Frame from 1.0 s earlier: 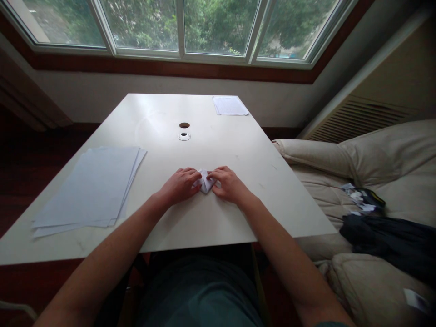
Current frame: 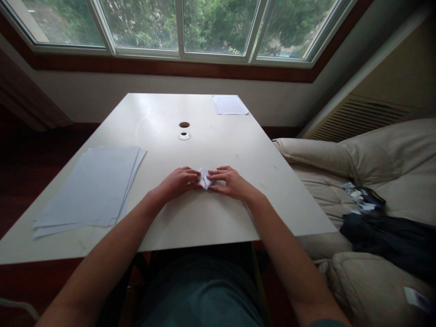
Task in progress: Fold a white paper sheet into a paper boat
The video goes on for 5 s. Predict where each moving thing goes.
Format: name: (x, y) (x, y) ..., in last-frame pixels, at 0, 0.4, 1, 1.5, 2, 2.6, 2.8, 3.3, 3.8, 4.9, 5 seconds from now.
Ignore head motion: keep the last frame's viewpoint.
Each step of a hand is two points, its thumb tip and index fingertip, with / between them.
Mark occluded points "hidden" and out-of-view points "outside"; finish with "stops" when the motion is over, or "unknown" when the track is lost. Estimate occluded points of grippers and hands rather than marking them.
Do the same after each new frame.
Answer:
left hand: (201, 186)/(202, 185) (199, 178)/(202, 177) (201, 172)/(201, 168) (202, 172)/(200, 167) (201, 172)/(201, 168) (196, 179)/(200, 172) (196, 180)/(202, 179) (198, 184)/(201, 180) (195, 179)/(198, 179) stops
right hand: (212, 189)/(207, 179) (211, 182)/(206, 174) (211, 172)/(208, 163) (209, 171)/(207, 167) (210, 174)/(212, 168) (208, 179)/(206, 176) (209, 184)/(204, 178) (208, 186)/(204, 180) (209, 180)/(204, 179) stops

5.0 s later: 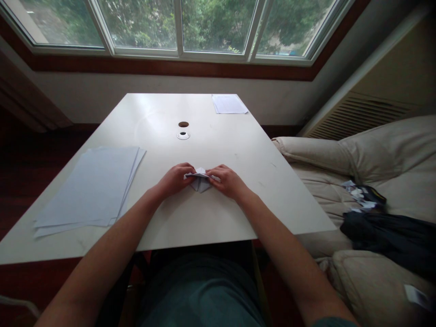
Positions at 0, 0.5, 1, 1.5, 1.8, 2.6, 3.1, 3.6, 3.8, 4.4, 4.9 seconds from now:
left hand: (195, 177)/(198, 178) (192, 181)/(197, 179) (193, 187)/(200, 182) (192, 186)/(200, 181) (192, 188)/(200, 183) (195, 185)/(196, 176) (197, 184)/(194, 175) (200, 177)/(199, 176) (199, 170)/(193, 179) (199, 169)/(198, 166) (197, 171)/(192, 162)
right hand: (209, 180)/(204, 176) (213, 183)/(206, 178) (216, 185)/(205, 181) (209, 187)/(204, 180) (209, 187)/(204, 176) (205, 186)/(204, 185) (204, 187)/(207, 174) (206, 182)/(207, 176) (206, 182)/(206, 174) (207, 174)/(207, 169) (209, 175)/(211, 163)

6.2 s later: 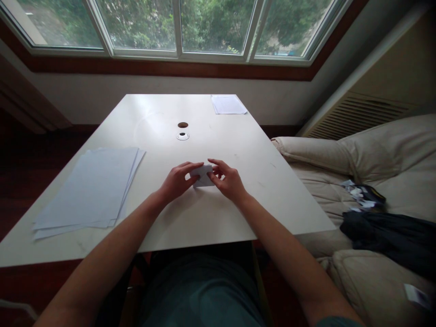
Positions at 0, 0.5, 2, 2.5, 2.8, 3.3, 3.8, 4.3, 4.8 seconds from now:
left hand: (196, 176)/(204, 164) (196, 175)/(198, 173) (193, 168)/(191, 165) (189, 164)/(182, 154) (191, 167)/(187, 162) (188, 167)/(183, 167) (186, 170)/(184, 161) (185, 173)/(187, 167) (185, 178)/(190, 177)
right hand: (210, 174)/(207, 161) (208, 179)/(204, 164) (219, 167)/(222, 156) (219, 167)/(221, 157) (217, 167)/(219, 157) (226, 160)/(235, 154) (222, 167)/(219, 163) (219, 173)/(215, 173) (220, 177)/(214, 172)

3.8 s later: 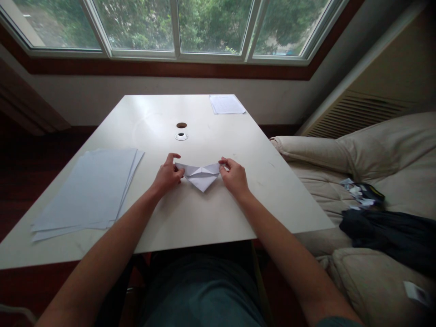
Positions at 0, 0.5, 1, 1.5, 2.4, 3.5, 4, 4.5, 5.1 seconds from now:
folded white paper: (202, 176) (201, 177) (202, 177) (202, 177) (203, 177) (203, 176) (202, 178) (206, 170) (211, 172)
left hand: (185, 170)/(183, 161) (184, 174)/(186, 168) (184, 179)/(189, 177) (179, 173)/(188, 168) (193, 184)/(194, 176) (193, 182)/(198, 177) (192, 180)/(193, 163) (193, 175)/(195, 166) (200, 176)/(197, 175)
right hand: (221, 167)/(218, 162) (218, 173)/(214, 173) (219, 177)/(213, 171) (218, 177)/(213, 170) (214, 182)/(210, 169) (211, 181)/(206, 171) (210, 174)/(208, 165) (213, 166)/(220, 153) (224, 158)/(229, 151)

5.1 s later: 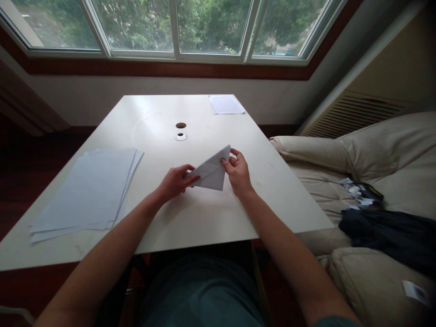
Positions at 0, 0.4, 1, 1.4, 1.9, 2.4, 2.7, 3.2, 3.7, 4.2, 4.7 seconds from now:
folded white paper: (211, 172) (210, 174) (209, 174) (208, 175) (201, 182) (196, 182) (197, 182) (204, 183) stops
left hand: (199, 176)/(197, 175) (198, 172)/(195, 174) (192, 178)/(194, 174) (193, 176)/(194, 173) (190, 167)/(187, 173) (181, 171)/(184, 175) (184, 178)/(185, 172) (196, 185)/(198, 185) (199, 192)/(203, 193) (201, 190)/(200, 190) (198, 187)/(196, 188)
right hand: (223, 158)/(228, 151) (223, 159)/(222, 158) (224, 161)/(222, 161) (221, 164)/(218, 163) (213, 175)/(209, 174) (211, 185)/(206, 187) (207, 186)/(206, 184) (209, 189)/(205, 177) (207, 191)/(208, 187) (211, 191)/(208, 192) (208, 193)/(206, 188)

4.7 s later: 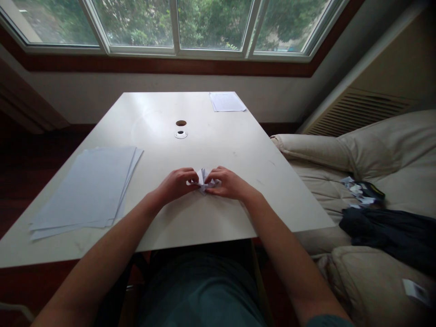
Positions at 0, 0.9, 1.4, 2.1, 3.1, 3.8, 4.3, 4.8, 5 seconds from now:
left hand: (198, 185)/(196, 186) (200, 186)/(199, 185) (192, 188)/(202, 185) (198, 186)/(200, 188) (193, 191)/(197, 195) (194, 198)/(199, 195) (197, 195)/(196, 195) (190, 189)/(198, 191) (190, 188)/(197, 189)
right hand: (208, 191)/(206, 187) (214, 185)/(208, 178) (214, 184)/(201, 169) (212, 184)/(201, 176) (212, 186)/(205, 179) (211, 195)/(205, 189) (208, 193)/(203, 188) stops

